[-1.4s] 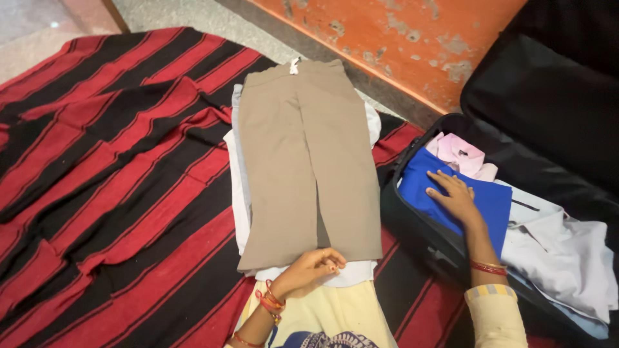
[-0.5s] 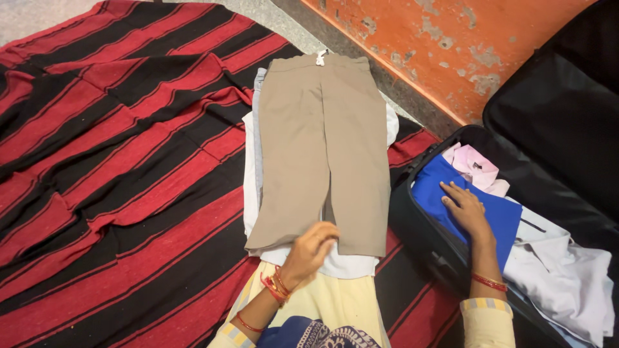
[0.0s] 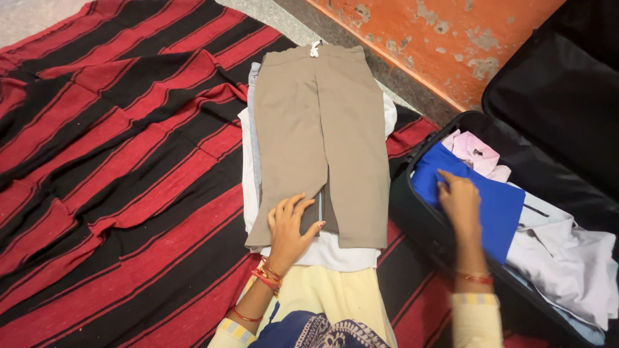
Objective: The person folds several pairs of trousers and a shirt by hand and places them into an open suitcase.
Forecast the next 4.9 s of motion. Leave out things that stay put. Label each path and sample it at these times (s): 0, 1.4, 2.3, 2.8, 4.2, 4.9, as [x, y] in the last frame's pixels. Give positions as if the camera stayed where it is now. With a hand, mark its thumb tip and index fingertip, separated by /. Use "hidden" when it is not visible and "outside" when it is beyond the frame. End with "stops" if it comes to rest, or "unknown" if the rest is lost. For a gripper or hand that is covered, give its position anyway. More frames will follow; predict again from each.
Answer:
left hand: [322, 225]/[310, 201] [321, 233]/[332, 220] [315, 239]/[335, 222] [327, 235]/[336, 221] [316, 235]/[318, 234] [259, 222]/[258, 216]
right hand: [440, 184]/[440, 171] [336, 212]/[339, 203] [337, 213]/[341, 206] [338, 212]/[341, 207] [392, 226]/[395, 216] [396, 230]/[398, 223]

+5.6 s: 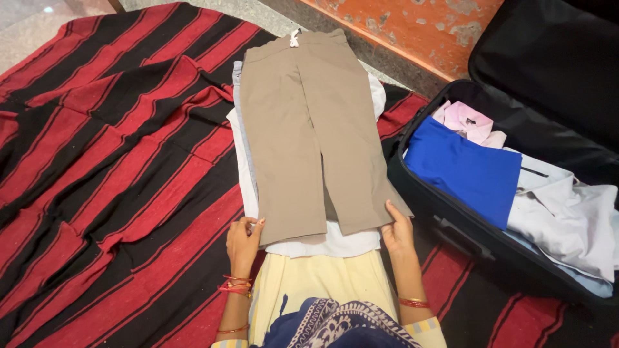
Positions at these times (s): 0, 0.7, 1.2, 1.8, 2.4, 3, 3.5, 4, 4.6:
beige drawstring trousers: [311, 128] [316, 120] [314, 121] [322, 145] [314, 146] stops
left hand: [261, 222]/[253, 223] [251, 206]/[255, 197] [243, 191]/[258, 171] [252, 229]/[260, 216] [314, 228]/[313, 208] stops
right hand: [388, 204]/[388, 197] [401, 172]/[385, 162] [403, 172]/[387, 160] [412, 223]/[404, 212] [319, 239]/[315, 208] [315, 234]/[312, 206] [316, 233]/[312, 209] [319, 235]/[314, 209] [323, 235]/[315, 209]

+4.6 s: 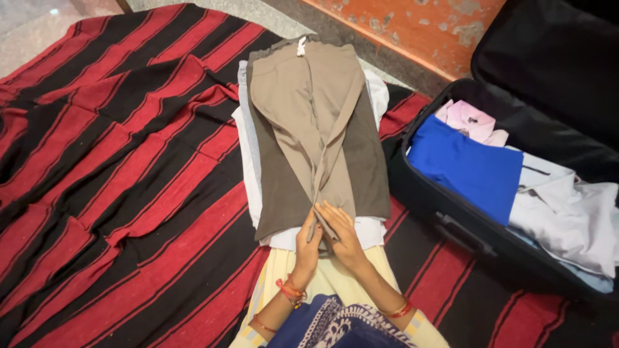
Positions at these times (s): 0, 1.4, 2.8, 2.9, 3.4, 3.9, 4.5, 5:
beige drawstring trousers: [317, 145] [317, 146] [319, 164] stops
left hand: [320, 224]/[316, 206] [301, 223]/[305, 205] [355, 273]/[352, 233] [355, 272]/[352, 229] [356, 294]/[361, 232] [365, 273]/[366, 236] outside [413, 329]/[449, 278]
right hand: [326, 233]/[318, 207] [348, 219]/[344, 210] [360, 280]/[356, 265] [359, 273]/[358, 253] [345, 291]/[356, 245] [346, 269]/[344, 258] [343, 246]/[341, 238] [349, 248]/[354, 246]

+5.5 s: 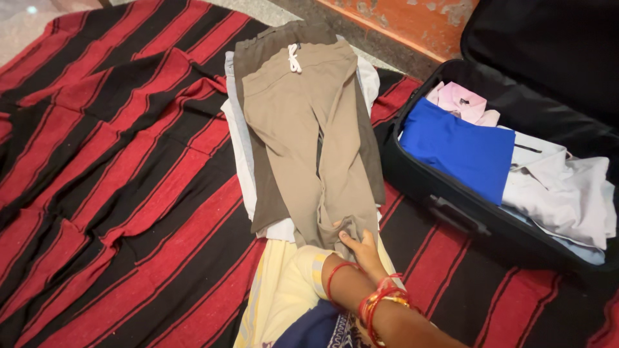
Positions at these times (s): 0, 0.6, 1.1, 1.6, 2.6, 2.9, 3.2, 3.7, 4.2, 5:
beige drawstring trousers: [309, 157] [311, 156] [311, 152] [310, 153] [324, 167] [342, 182] [354, 188] [347, 186] [345, 188] [341, 170]
left hand: outside/[470, 344] [402, 335]/[420, 328] outside [367, 255]/[375, 254] [297, 179]/[305, 169] [324, 205]/[333, 192] [331, 199]/[335, 194] [274, 151]/[258, 145] [271, 148]/[251, 146] [243, 145]/[243, 135]
right hand: [340, 233]/[338, 226] [340, 232]/[338, 225] [342, 230]/[339, 223] [343, 230]/[340, 224] [374, 277]/[360, 264] [428, 316]/[397, 318] [467, 320]/[389, 303] [360, 139]/[361, 127] [352, 118]/[362, 104] [366, 70]/[362, 62]

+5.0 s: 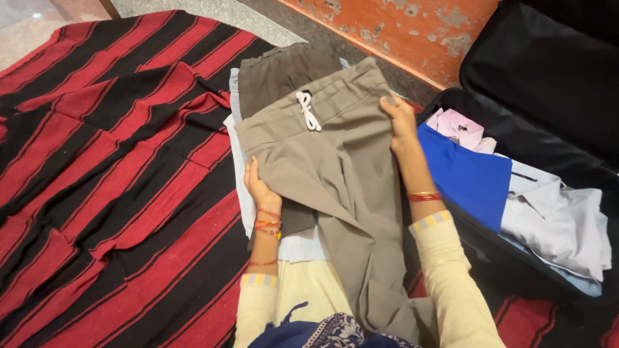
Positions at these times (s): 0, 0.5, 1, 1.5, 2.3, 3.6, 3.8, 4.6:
beige drawstring trousers: [350, 193] [351, 216] [348, 221] [370, 224] [369, 215] [300, 222] [299, 230] [268, 187]
left hand: [254, 161]/[254, 151] [310, 193]/[304, 176] [311, 204]/[299, 188] [310, 204]/[313, 190] [289, 197]/[301, 182] [190, 135]/[169, 136] [185, 139]/[166, 138] [125, 79]/[82, 65]
right hand: [381, 99]/[377, 91] [336, 162]/[336, 150] [331, 181]/[334, 167] [313, 221]/[325, 193] [327, 222]/[319, 200] [368, 273]/[369, 259] [358, 293]/[367, 274] [429, 287]/[424, 283]

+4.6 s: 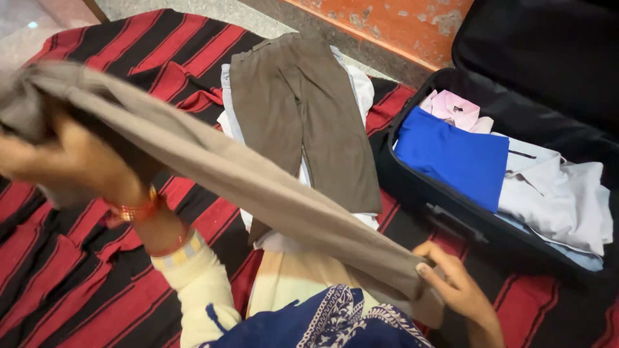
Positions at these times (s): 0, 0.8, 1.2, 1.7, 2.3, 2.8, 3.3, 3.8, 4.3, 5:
beige drawstring trousers: [247, 179] [304, 167] [302, 169] [304, 175] [303, 177] [306, 179] [328, 186] [315, 179] [303, 156] [292, 151]
left hand: [91, 82]/[42, 71] [289, 150]/[284, 135] [301, 206]/[304, 186] [244, 176]/[249, 157] [240, 189]/[249, 176] [327, 194]/[327, 170] [361, 221]/[366, 186] [371, 231]/[375, 203] [341, 244]/[333, 215] [336, 233]/[332, 218]
right hand: [418, 266]/[414, 263] [375, 226]/[378, 216] [382, 232]/[380, 225] [389, 244]/[388, 232] [397, 241]/[396, 232] [375, 250]/[379, 236] [428, 253]/[436, 227] [422, 248]/[425, 230] [380, 162]/[392, 138] [316, 169]/[322, 150]

